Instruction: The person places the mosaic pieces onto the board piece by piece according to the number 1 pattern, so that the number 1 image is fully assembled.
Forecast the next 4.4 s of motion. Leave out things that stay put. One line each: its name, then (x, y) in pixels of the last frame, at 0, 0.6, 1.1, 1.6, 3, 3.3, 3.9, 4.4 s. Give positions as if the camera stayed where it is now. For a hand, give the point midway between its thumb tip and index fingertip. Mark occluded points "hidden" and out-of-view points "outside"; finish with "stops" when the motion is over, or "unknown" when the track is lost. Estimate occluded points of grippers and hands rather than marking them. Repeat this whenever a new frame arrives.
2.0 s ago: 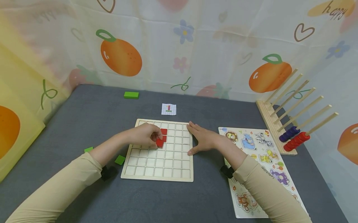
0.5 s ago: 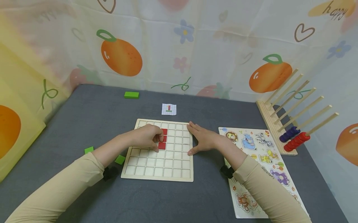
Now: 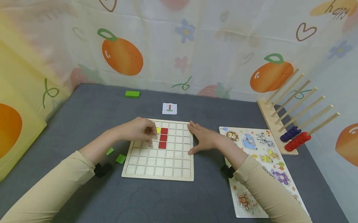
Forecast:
green square mosaic tile: (90, 149) (90, 149) (90, 149) (90, 149) (90, 149) (91, 148) (99, 139) (112, 134)
left hand: (150, 140) (128, 132) (104, 136) (91, 145) (88, 150) (88, 149) (96, 140) (110, 135)

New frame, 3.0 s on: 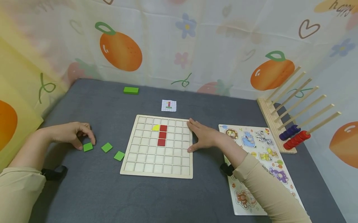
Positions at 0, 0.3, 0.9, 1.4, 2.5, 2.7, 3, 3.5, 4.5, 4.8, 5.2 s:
green square mosaic tile: (88, 147) (89, 146) (97, 136) (110, 131) (147, 143) (149, 146) (150, 148) stops
left hand: (85, 147) (86, 146) (94, 137) (108, 133) (142, 144) (145, 146) (145, 148) (146, 149) (148, 150) (148, 150) (143, 144)

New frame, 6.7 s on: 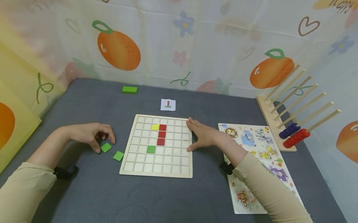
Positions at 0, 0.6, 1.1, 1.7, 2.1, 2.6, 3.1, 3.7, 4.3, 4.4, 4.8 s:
green square mosaic tile: (106, 147) (107, 147) (109, 146) (112, 141) (118, 137) (129, 138) (138, 137) (152, 144) (159, 150) stops
left hand: (104, 148) (104, 148) (107, 147) (109, 142) (115, 139) (127, 139) (135, 139) (148, 145) (155, 151) stops

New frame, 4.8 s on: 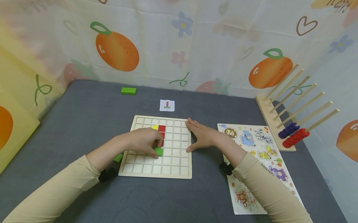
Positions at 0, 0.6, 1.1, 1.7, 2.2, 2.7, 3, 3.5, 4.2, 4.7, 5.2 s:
green square mosaic tile: (118, 158) (118, 158) (118, 158) (118, 158) (118, 158) (118, 158) (118, 158) (118, 158) (118, 157) (118, 154) (123, 147)
left hand: (154, 153) (153, 152) (153, 151) (152, 150) (151, 144) (140, 142) (126, 146) (117, 152) (114, 157) (115, 153) (120, 147)

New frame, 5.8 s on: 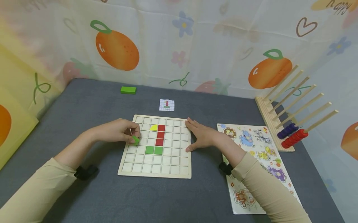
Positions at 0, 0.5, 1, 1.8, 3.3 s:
green square mosaic tile: (135, 141) (149, 142) (159, 143) (168, 149) hidden
left hand: (133, 141) (147, 142) (158, 143) (166, 147) unknown

